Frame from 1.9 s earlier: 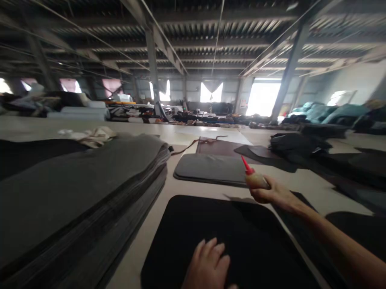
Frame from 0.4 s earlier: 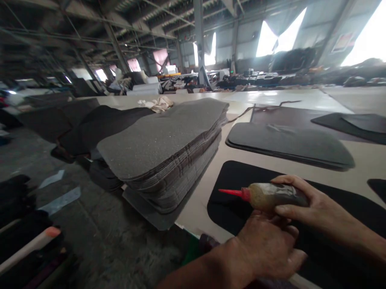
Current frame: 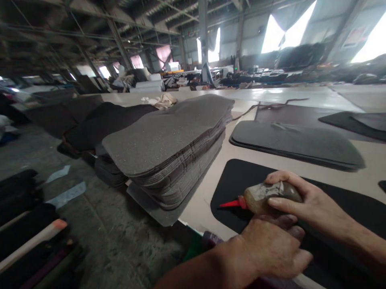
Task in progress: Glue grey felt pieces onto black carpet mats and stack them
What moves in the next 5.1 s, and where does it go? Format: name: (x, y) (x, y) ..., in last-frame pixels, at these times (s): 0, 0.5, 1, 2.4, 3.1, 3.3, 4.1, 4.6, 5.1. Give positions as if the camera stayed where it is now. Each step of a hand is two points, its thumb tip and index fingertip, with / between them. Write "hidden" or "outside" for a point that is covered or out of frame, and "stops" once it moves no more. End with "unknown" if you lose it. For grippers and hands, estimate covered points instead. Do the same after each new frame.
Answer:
glue bottle with red nozzle: (267, 198) (259, 200) (256, 202) (304, 160) outside outside hidden hidden outside
left hand: (316, 253)/(301, 235) (316, 256)/(307, 227) (317, 256)/(303, 230) (312, 256)/(305, 233) (300, 244)/(284, 210) (279, 219)/(275, 201) (275, 215)/(260, 189) (276, 216)/(258, 190) (263, 186)/(258, 180)
right hand: (268, 199)/(268, 184) (260, 202)/(260, 192) (256, 202)/(257, 195) (303, 155)/(303, 148) outside outside unknown

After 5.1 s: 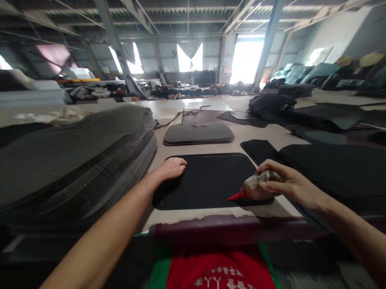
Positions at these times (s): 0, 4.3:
left hand: (190, 169)/(187, 166) (29, 205)/(14, 191)
right hand: (260, 184)/(260, 176) (197, 139)/(196, 138)

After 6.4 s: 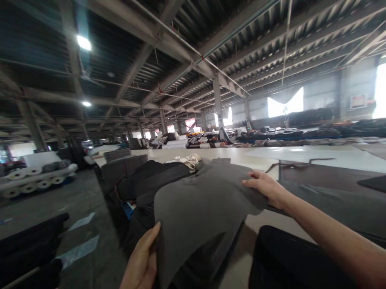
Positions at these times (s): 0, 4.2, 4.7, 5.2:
grey felt piece: (205, 207) outside outside outside

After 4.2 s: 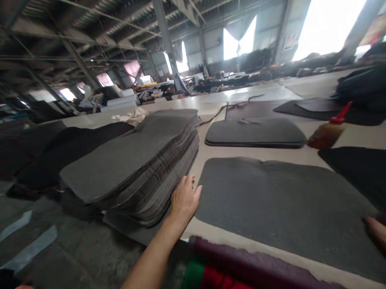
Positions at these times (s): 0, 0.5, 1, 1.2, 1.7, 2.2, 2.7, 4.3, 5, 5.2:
grey felt piece: (280, 205) (277, 205) (277, 203) (266, 199) (265, 201) (261, 197) (265, 200) (289, 65) (255, 126) (251, 127)
left hand: (198, 187)/(195, 179) (278, 193)/(272, 174) (278, 193)/(259, 166) (276, 193)/(255, 160) (271, 192)/(253, 159) (243, 168)/(230, 158) (232, 182)/(221, 167) (213, 90)/(214, 87) (216, 135)/(216, 130) (216, 139)/(215, 133)

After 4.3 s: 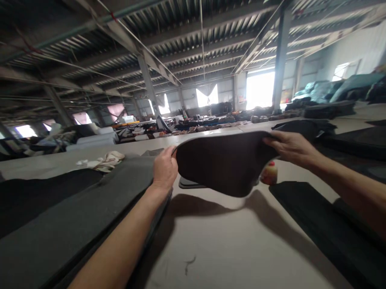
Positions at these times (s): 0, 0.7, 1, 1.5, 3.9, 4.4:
grey felt piece: (223, 136) (220, 168) (217, 168) (216, 170) (215, 173) (215, 173)
black carpet mat: (343, 228) (343, 228) (343, 228) (343, 228) (343, 228) outside
left hand: (175, 151)/(177, 147) (189, 178)/(189, 173) (189, 182)/(188, 175) (186, 185)/(186, 176) unknown
right hand: (263, 138)/(262, 142) (248, 175)/(239, 173) (248, 178)/(239, 174) (249, 180)/(239, 174) outside outside

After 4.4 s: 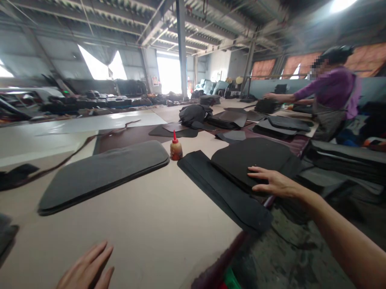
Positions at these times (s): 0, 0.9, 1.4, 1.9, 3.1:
black carpet mat: (255, 162) (229, 189) (162, 239) (139, 252) (146, 237)
right hand: (253, 188)/(246, 176) (179, 246)/(155, 232) (173, 256)/(167, 237) (191, 233)/(186, 220) unknown

